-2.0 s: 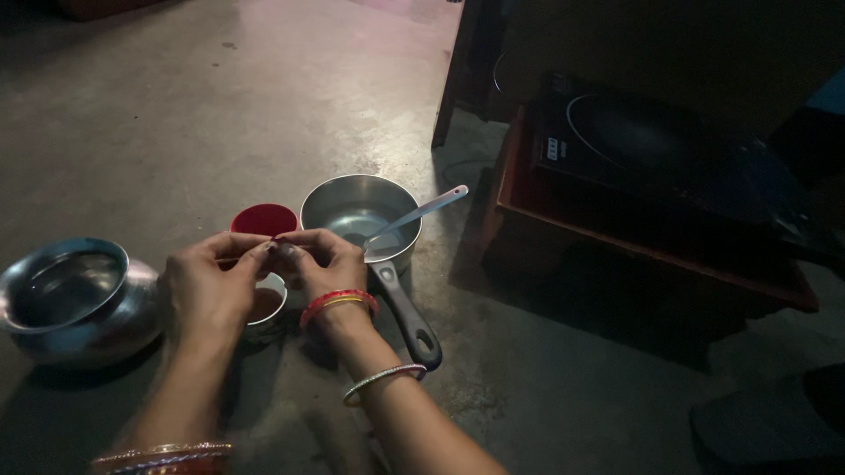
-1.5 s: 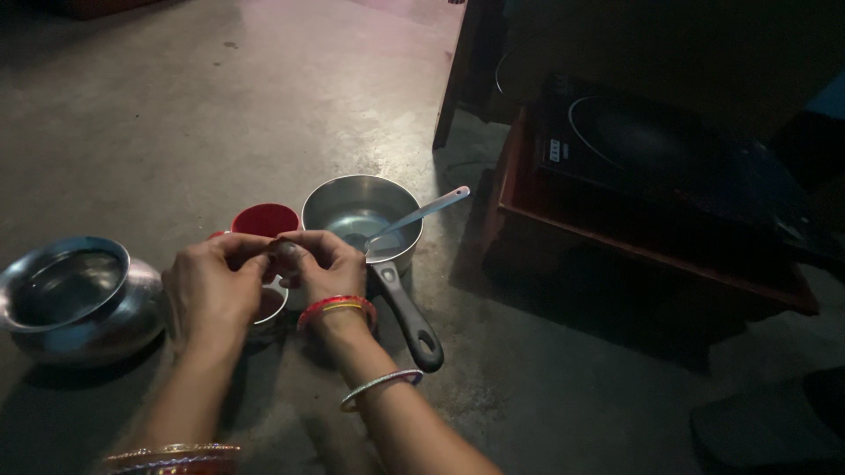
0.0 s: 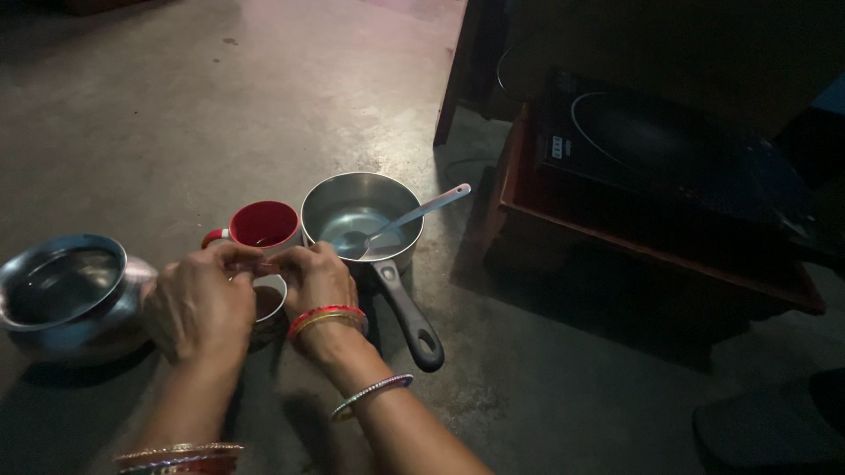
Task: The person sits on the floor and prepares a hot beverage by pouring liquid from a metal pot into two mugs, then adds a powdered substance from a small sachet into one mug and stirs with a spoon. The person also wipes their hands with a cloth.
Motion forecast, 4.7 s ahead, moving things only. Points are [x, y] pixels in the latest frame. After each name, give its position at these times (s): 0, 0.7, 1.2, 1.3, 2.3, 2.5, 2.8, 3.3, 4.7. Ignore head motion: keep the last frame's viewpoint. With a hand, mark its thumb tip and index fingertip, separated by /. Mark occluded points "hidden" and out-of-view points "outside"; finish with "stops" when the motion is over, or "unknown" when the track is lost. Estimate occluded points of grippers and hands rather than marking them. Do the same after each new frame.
small red sachet: [261, 264] [258, 262] [268, 267] [270, 269] [273, 250] [275, 250] [277, 252] [276, 243] [209, 268]
long metal spoon: [401, 220] [401, 220] [401, 220] [401, 220] [401, 220] [401, 220] [401, 220] [401, 220] [312, 232]
left hand: [246, 273]/[250, 262] [254, 260]/[247, 220] [257, 268]/[249, 239] [257, 271]/[249, 236] [267, 245]/[263, 234] [264, 243]/[261, 232] [263, 246]/[262, 231] [259, 241]/[262, 228] [217, 261]/[215, 254]
right hand: [282, 269]/[274, 263] [280, 266]/[274, 256] [287, 271]/[278, 262] [288, 274]/[279, 264] [277, 268]/[277, 255] [277, 260]/[279, 252] [279, 267]/[276, 255] [311, 260]/[287, 237] [286, 260]/[293, 248]

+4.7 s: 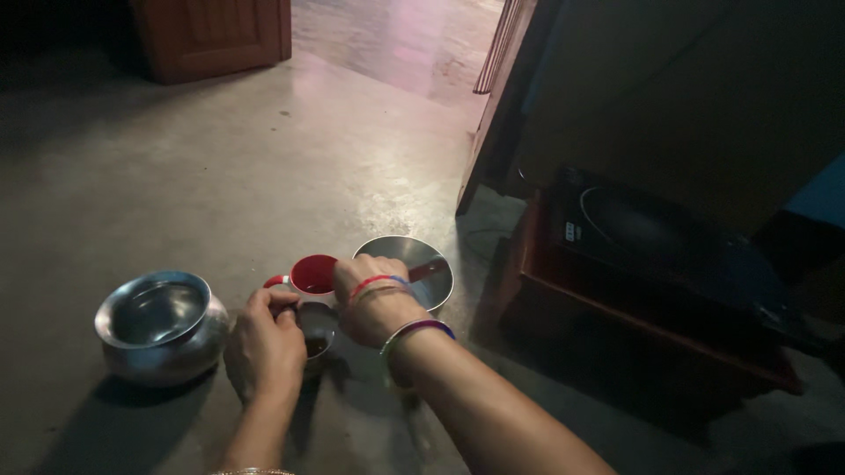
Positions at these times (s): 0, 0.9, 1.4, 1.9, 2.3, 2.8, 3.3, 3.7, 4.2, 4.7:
long metal spoon: [375, 289] [340, 286] [335, 285] [358, 295] [351, 297] [358, 307] [354, 311] [360, 306] [358, 313] [352, 307]
right hand: [349, 310]/[354, 300] [312, 321]/[313, 312] [304, 320]/[304, 312] [327, 317]/[331, 307] [315, 326]/[323, 319] [330, 314]/[331, 312] [317, 321]/[324, 315] [318, 317]/[322, 303] [312, 313]/[323, 316] [312, 337]/[325, 315]

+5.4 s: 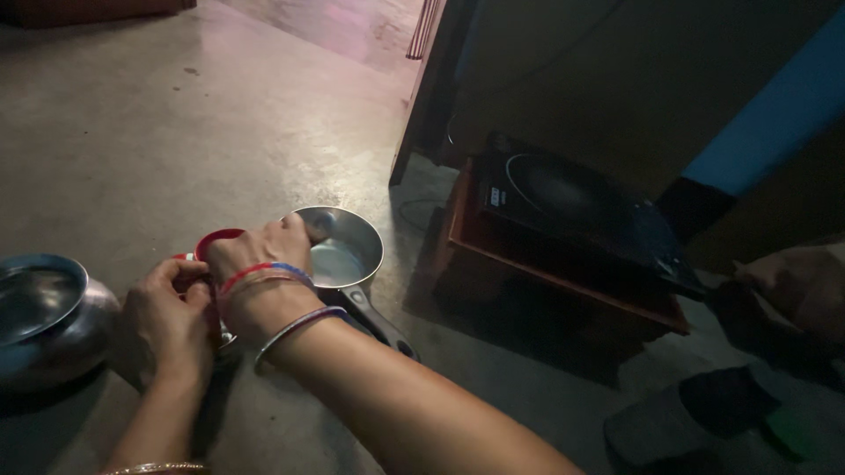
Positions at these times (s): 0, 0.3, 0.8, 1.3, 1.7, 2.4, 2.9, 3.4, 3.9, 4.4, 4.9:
left hand: [200, 283]/[201, 267] [190, 269]/[205, 262] [200, 286]/[208, 275] [206, 286]/[210, 269] [202, 287]/[208, 270] [197, 284]/[206, 269] [204, 278]/[209, 263] [198, 288]/[201, 273] [202, 285]/[206, 263] [202, 270]/[208, 258] [204, 282]/[209, 265]
right hand: [225, 291]/[239, 282] [210, 312]/[212, 288] [248, 299]/[254, 283] [218, 296]/[236, 296] [223, 307]/[236, 293] [232, 314]/[242, 302] [227, 337]/[242, 302] [232, 297]/[243, 289] [215, 303]/[229, 297] [235, 306]/[244, 289] [227, 323]/[238, 292]

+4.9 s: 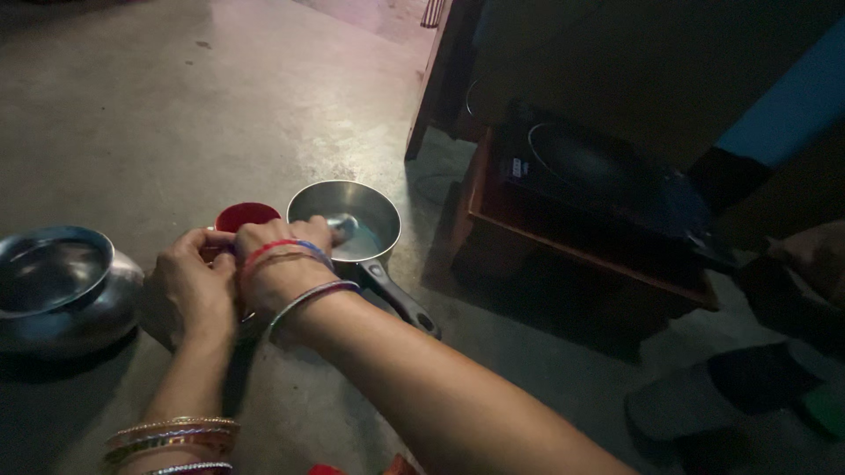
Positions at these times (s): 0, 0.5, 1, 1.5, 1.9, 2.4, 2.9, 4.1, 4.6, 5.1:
small red sachet: hidden hidden [234, 258] [233, 258] [233, 258] [230, 259] [227, 260] [219, 250] [229, 259] [245, 245]
long metal spoon: [292, 267] [281, 258] [298, 262] [278, 256] [300, 264] [278, 260] [295, 261] [307, 247] [326, 239] [379, 236]
left hand: [227, 257]/[231, 241] [229, 247]/[227, 240] [229, 251]/[237, 242] [238, 244]/[229, 239] [225, 261]/[229, 252] [222, 244]/[232, 239] [221, 254]/[228, 243] [212, 246]/[220, 237] [226, 245]/[238, 233] [236, 246]/[246, 235]
right hand: [251, 296]/[260, 267] [244, 283]/[250, 266] [269, 286]/[273, 268] [229, 276]/[246, 268] [261, 280]/[271, 256] [231, 280]/[233, 263] [263, 274]/[265, 264] [281, 254]/[285, 248] [320, 255]/[307, 242] [366, 260]/[376, 239]

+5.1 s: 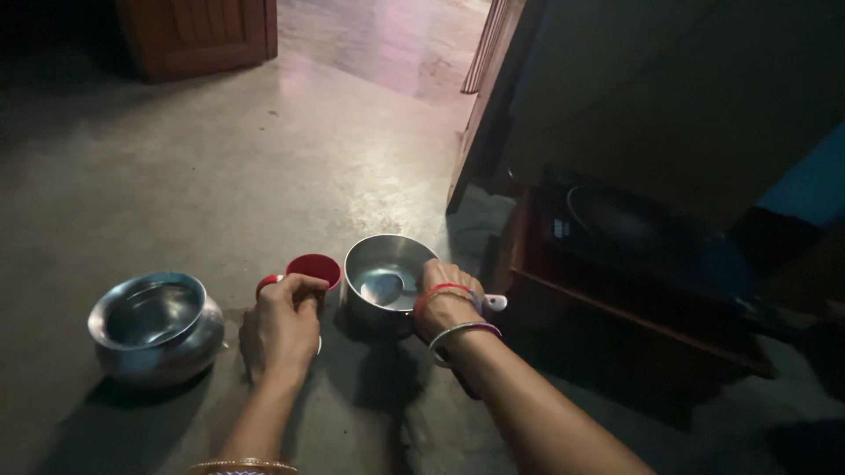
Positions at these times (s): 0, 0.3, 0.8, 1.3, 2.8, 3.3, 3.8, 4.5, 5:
small red sachet: [317, 300] [316, 303] [313, 306] [318, 304] [317, 323] stops
long metal spoon: [433, 294] [432, 309] [430, 312] [436, 285] stops
left hand: [309, 300]/[318, 291] [309, 300]/[317, 286] [305, 296]/[316, 282] [307, 296]/[314, 282] [302, 319]/[308, 301] [297, 332]/[307, 314] [293, 326]/[306, 306] [298, 324]/[308, 318] [296, 315]/[307, 300]
right hand: [421, 317]/[430, 297] [417, 322]/[420, 311] [416, 324]/[423, 314] [305, 323]/[307, 326] [331, 334]/[333, 325] [332, 341]/[329, 331] stops

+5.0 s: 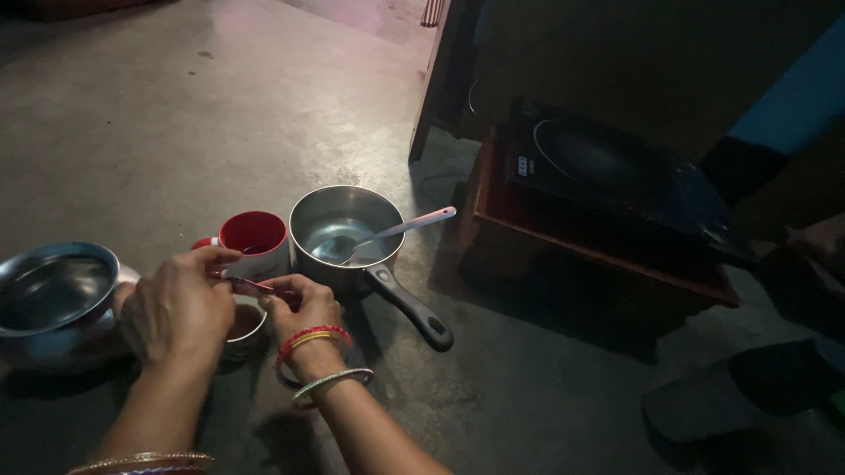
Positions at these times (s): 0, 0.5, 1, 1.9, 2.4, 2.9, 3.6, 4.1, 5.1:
small red sachet: [250, 286] [247, 294] [250, 290] [252, 272] [246, 277] [241, 272] [228, 256] [223, 253] [215, 263]
long metal spoon: [391, 231] [391, 231] [391, 231] [391, 231] [391, 231] [391, 231] [391, 231] [389, 230] [323, 226]
left hand: [224, 273]/[237, 255] [232, 295]/[239, 273] [221, 288]/[237, 272] [238, 268]/[232, 248] [227, 258]/[225, 248] [235, 257]/[242, 242] [217, 251]/[231, 241] [214, 254]/[223, 238] [201, 247]/[217, 231]
right hand: [265, 297]/[265, 286] [264, 300]/[259, 292] [264, 297]/[260, 288] [260, 289]/[259, 277] [271, 295]/[266, 281] [297, 269]/[284, 238] [333, 260]/[348, 265] [352, 244]/[365, 239] [313, 246]/[307, 232]

